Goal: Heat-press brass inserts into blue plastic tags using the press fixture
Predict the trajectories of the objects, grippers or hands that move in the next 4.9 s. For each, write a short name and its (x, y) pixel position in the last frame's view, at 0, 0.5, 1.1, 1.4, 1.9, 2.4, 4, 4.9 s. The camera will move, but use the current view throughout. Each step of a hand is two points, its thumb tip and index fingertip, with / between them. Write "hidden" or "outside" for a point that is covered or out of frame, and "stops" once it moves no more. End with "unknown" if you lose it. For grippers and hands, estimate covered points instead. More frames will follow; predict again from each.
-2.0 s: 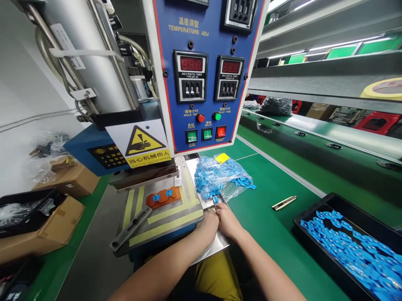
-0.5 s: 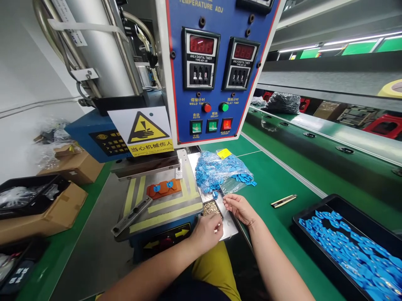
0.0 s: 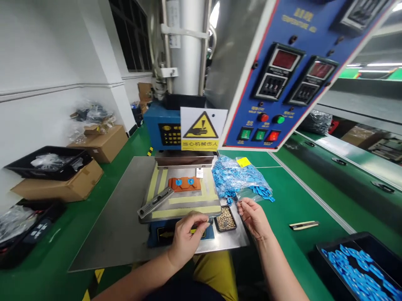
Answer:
small brass insert: (208, 220) (185, 213) (173, 204) (170, 184) (179, 180) (178, 180) hidden hidden
small brass insert: (239, 201) (201, 193) (191, 189) (191, 183) (188, 178) (189, 179) hidden hidden
left hand: (205, 223)/(207, 220) (182, 216)/(185, 213) (168, 207)/(174, 204) (169, 187)/(172, 190) (176, 181)/(179, 184) (175, 182)/(180, 184) (141, 236)/(145, 227) (122, 204)/(128, 205)
right hand: (241, 203)/(240, 202) (201, 192)/(202, 193) (194, 189)/(194, 189) (191, 182)/(194, 185) (189, 176)/(189, 181) (188, 177)/(188, 181) (215, 226)/(216, 223) unknown

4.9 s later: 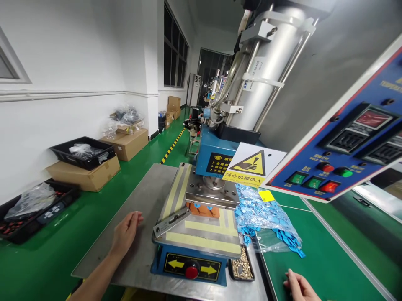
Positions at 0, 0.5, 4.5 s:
left hand: (139, 214)/(142, 216) (146, 219)/(148, 221) (148, 220)/(148, 223)

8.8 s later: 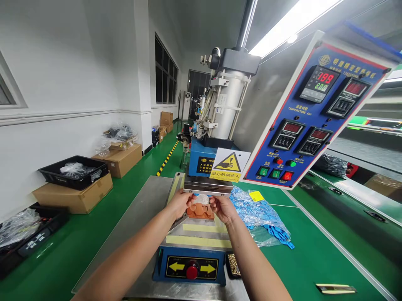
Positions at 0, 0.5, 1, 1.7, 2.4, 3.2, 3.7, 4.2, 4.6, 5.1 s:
blue plastic tag: (195, 195) (194, 195) (194, 194) (193, 205) (248, 266) hidden hidden hidden hidden hidden
blue plastic tag: (210, 197) (211, 199) (210, 200) (210, 199) (263, 261) hidden hidden hidden hidden hidden
blue plastic tag: hidden hidden hidden hidden hidden hidden hidden hidden (265, 261) (219, 279)
left hand: (196, 193)/(194, 194) (197, 192)/(194, 193) (198, 192)/(195, 194) (195, 202)/(191, 206) (250, 260)/(243, 268) outside (253, 258)/(257, 258) unknown
right hand: (211, 195)/(212, 197) (212, 196)/(212, 197) (211, 196)/(212, 197) (209, 197)/(210, 198) (266, 259)/(272, 275) outside (290, 255)/(282, 248) (289, 253)/(287, 247) (287, 254)/(287, 252) (287, 255)/(286, 255)

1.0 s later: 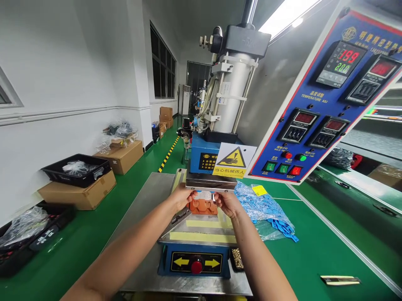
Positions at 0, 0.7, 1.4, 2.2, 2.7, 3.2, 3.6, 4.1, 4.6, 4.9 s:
blue plastic tag: (197, 191) (197, 202) (254, 263) hidden hidden hidden hidden hidden hidden hidden
blue plastic tag: (214, 196) (213, 195) (270, 257) hidden hidden hidden hidden hidden hidden hidden
blue plastic tag: hidden hidden hidden hidden hidden hidden (271, 257) (225, 277) (210, 267) (196, 211)
blue plastic tag: hidden hidden hidden hidden hidden (293, 244) (294, 249) (296, 249) (254, 232) (214, 207)
left hand: (201, 189)/(198, 191) (199, 199)/(194, 203) (256, 256)/(249, 265) outside (258, 253)/(262, 253) unknown
right hand: (214, 192)/(216, 194) (213, 194)/(214, 195) (272, 255)/(279, 271) outside (295, 250)/(288, 243) (294, 247)/(292, 241) (292, 248)/(292, 246) (292, 249)/(292, 249) (253, 231)/(252, 230) (219, 210)/(215, 206)

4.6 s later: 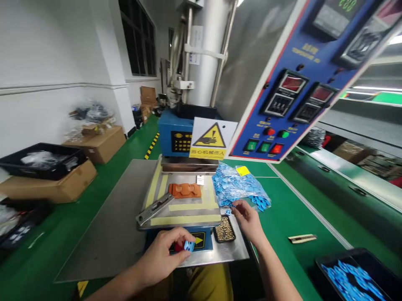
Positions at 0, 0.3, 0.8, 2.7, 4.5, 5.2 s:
blue plastic tag: (189, 246) (177, 195) (179, 187) stops
blue plastic tag: (234, 208) (197, 189) (190, 188) stops
left hand: (189, 252)/(191, 243) (178, 199)/(180, 195) (178, 189)/(182, 185) (178, 187)/(180, 192) (226, 228)/(228, 222) (198, 223)/(198, 223)
right hand: (233, 208)/(232, 206) (201, 191)/(197, 188) (193, 185)/(185, 185) (192, 192)/(185, 185) (231, 230)/(225, 224) (212, 215)/(209, 216)

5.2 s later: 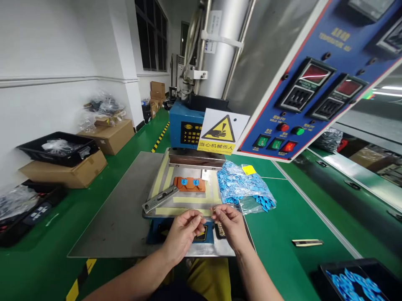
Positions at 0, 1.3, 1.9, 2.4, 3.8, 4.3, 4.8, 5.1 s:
small brass insert: (202, 217) (176, 202) (185, 178) (185, 179) hidden hidden hidden hidden
small brass insert: (214, 210) (196, 187) (194, 181) (196, 182) hidden hidden hidden hidden
left hand: (203, 216)/(202, 216) (174, 204)/(179, 207) (184, 177)/(187, 181) (184, 177)/(187, 181) (222, 246)/(224, 248) unknown
right hand: (217, 211)/(214, 211) (196, 187)/(197, 189) (196, 181)/(193, 183) (199, 183)/(193, 180) (230, 208)/(227, 206) (235, 226)/(229, 223) (234, 227)/(228, 223) (231, 226)/(229, 230)

